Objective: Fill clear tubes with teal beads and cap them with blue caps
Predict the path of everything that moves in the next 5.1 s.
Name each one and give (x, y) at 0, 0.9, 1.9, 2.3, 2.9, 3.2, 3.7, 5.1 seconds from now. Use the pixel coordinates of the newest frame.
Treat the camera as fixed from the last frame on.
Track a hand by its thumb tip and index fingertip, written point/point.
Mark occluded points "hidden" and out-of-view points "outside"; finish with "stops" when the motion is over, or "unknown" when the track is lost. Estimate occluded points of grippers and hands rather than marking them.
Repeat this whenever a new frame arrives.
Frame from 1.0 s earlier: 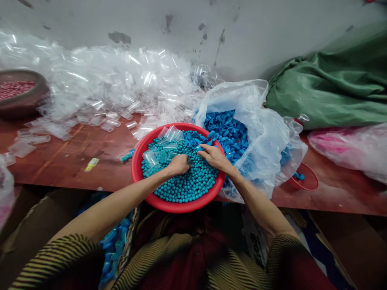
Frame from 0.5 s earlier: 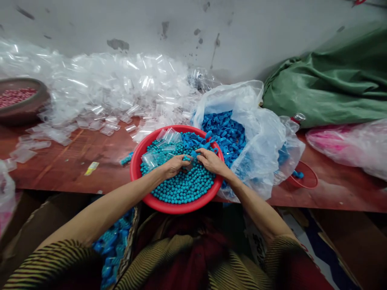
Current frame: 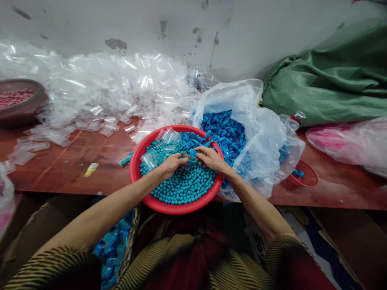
clear plastic tube: (187, 160) hidden (188, 162) (188, 162) (185, 164) (183, 167) (182, 168) (184, 172)
blue plastic cap: (193, 153) (197, 151) (193, 157) (191, 158) (187, 158) (184, 160) (183, 161) (182, 164)
left hand: (189, 159)/(190, 158) (186, 167)/(187, 170) (194, 163)/(190, 161) (193, 161)/(189, 160) (190, 160)/(188, 153) (188, 162)/(186, 157) (190, 165)/(189, 155) (187, 165)/(184, 159)
right hand: (196, 155)/(191, 151) (199, 154)/(194, 151) (196, 158)/(193, 156) (195, 158)/(191, 158) (192, 161)/(186, 159) (194, 162)/(188, 153) (178, 183)/(181, 149) (179, 183)/(181, 159)

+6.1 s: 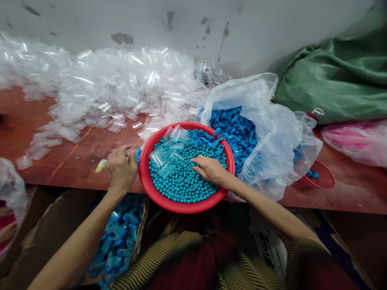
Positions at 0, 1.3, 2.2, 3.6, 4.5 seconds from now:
clear plastic tube: hidden hidden (195, 163) (186, 159) (187, 166)
left hand: (136, 154)/(133, 148) (186, 166)/(194, 165) (199, 165)/(194, 165) (193, 158)/(191, 156) (191, 160)/(190, 147)
right hand: (194, 169)/(190, 163) (214, 157)/(213, 158) (210, 160)/(202, 151) (195, 155)/(194, 155) (197, 160)/(195, 163)

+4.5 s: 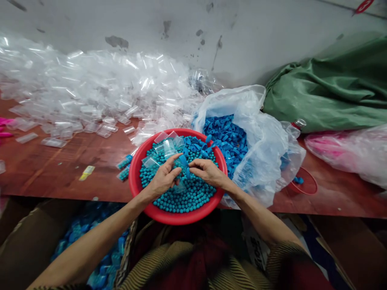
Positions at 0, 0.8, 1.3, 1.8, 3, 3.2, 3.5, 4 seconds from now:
clear plastic tube: (180, 174) (181, 176) (178, 179) (178, 174) (155, 165) (120, 166) (122, 176) (126, 190)
blue plastic cap: (183, 162) (184, 166) (179, 166) (178, 165) (160, 160) (125, 161) hidden hidden
left hand: (184, 168)/(183, 155) (185, 172)/(187, 161) (182, 169)/(182, 162) (183, 171)/(182, 158) (161, 165)/(161, 157) (127, 165)/(126, 156) (151, 179)/(160, 171) (182, 183)/(185, 180)
right hand: (190, 168)/(188, 171) (188, 169)/(184, 167) (187, 173)/(180, 163) (180, 174)/(178, 159) (175, 178)/(176, 156) (187, 174)/(184, 164) (191, 164)/(188, 163) (190, 160)/(189, 163)

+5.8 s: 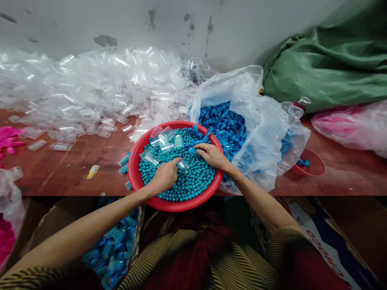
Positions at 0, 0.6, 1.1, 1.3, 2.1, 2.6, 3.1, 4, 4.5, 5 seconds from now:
clear plastic tube: hidden hidden (183, 157) (183, 157) (188, 157) (185, 161) (182, 162) (179, 164) (180, 166) (183, 174)
blue plastic cap: (192, 151) (193, 151) (190, 150) (189, 150) (192, 146) (189, 147) (183, 152) (175, 156) (173, 155) (173, 160)
right hand: (197, 150)/(190, 148) (196, 152)/(192, 148) (195, 152)/(189, 150) (195, 152)/(189, 150) (197, 149)/(192, 147) (196, 150)/(192, 150) (192, 155)/(189, 155) (189, 155)/(185, 143) (175, 180)/(175, 149) (172, 182)/(176, 153)

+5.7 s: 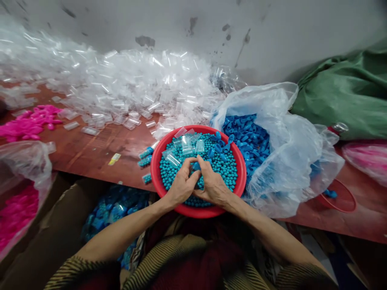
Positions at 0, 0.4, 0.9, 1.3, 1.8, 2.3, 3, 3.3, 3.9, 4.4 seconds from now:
bead-filled clear tube with blue cap: (146, 152) (146, 152) (144, 153) (138, 157) stops
clear plastic tube: (145, 162) (145, 162) (128, 158) (117, 155) stops
blue plastic cap: (149, 159) (149, 159) (132, 153) (121, 148) stops
clear plastic tube: (199, 179) (131, 165) (126, 168) (113, 166) (117, 167) stops
blue plastic cap: (196, 167) (129, 160) (112, 166) stops
clear plastic tube: hidden hidden hidden hidden hidden hidden (199, 165) (200, 165) (202, 168) (209, 163)
blue plastic cap: hidden hidden hidden hidden hidden hidden hidden hidden (208, 157) (216, 155)
left hand: (197, 170)/(198, 161) (133, 162)/(128, 154) (158, 163)/(157, 153) (144, 156)/(138, 148) (147, 146)/(148, 141) (183, 175)/(185, 174) (207, 165)/(202, 167) (205, 162)/(202, 165) (206, 166)/(202, 168) (216, 161)/(209, 162)
right hand: (191, 186)/(196, 154) (198, 179)/(196, 159) (198, 180)/(194, 171) (197, 179)/(193, 171) (176, 172)/(173, 162) unknown

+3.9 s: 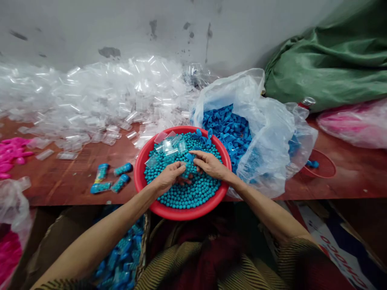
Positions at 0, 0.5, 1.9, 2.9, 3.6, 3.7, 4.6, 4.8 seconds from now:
clear plastic tube: (187, 169) (194, 163) (186, 172) (183, 179) (113, 171) (119, 170) (165, 161) (178, 169)
blue plastic cap: (192, 157) (201, 154) (188, 165) (180, 167) (117, 165) (121, 166) (159, 170) (167, 171)
left hand: (189, 167)/(188, 169) (201, 160)/(195, 162) (190, 167)/(188, 161) (188, 168)/(186, 165) (119, 166)/(118, 161) (122, 163)/(121, 158) (162, 166)/(159, 156) (169, 175)/(169, 167)
right hand: (194, 161)/(186, 153) (204, 157)/(197, 151) (194, 168)/(188, 164) (176, 190)/(176, 162) (187, 180)/(181, 166) (187, 180)/(182, 168) (196, 153)/(198, 149) (195, 156)/(197, 153)

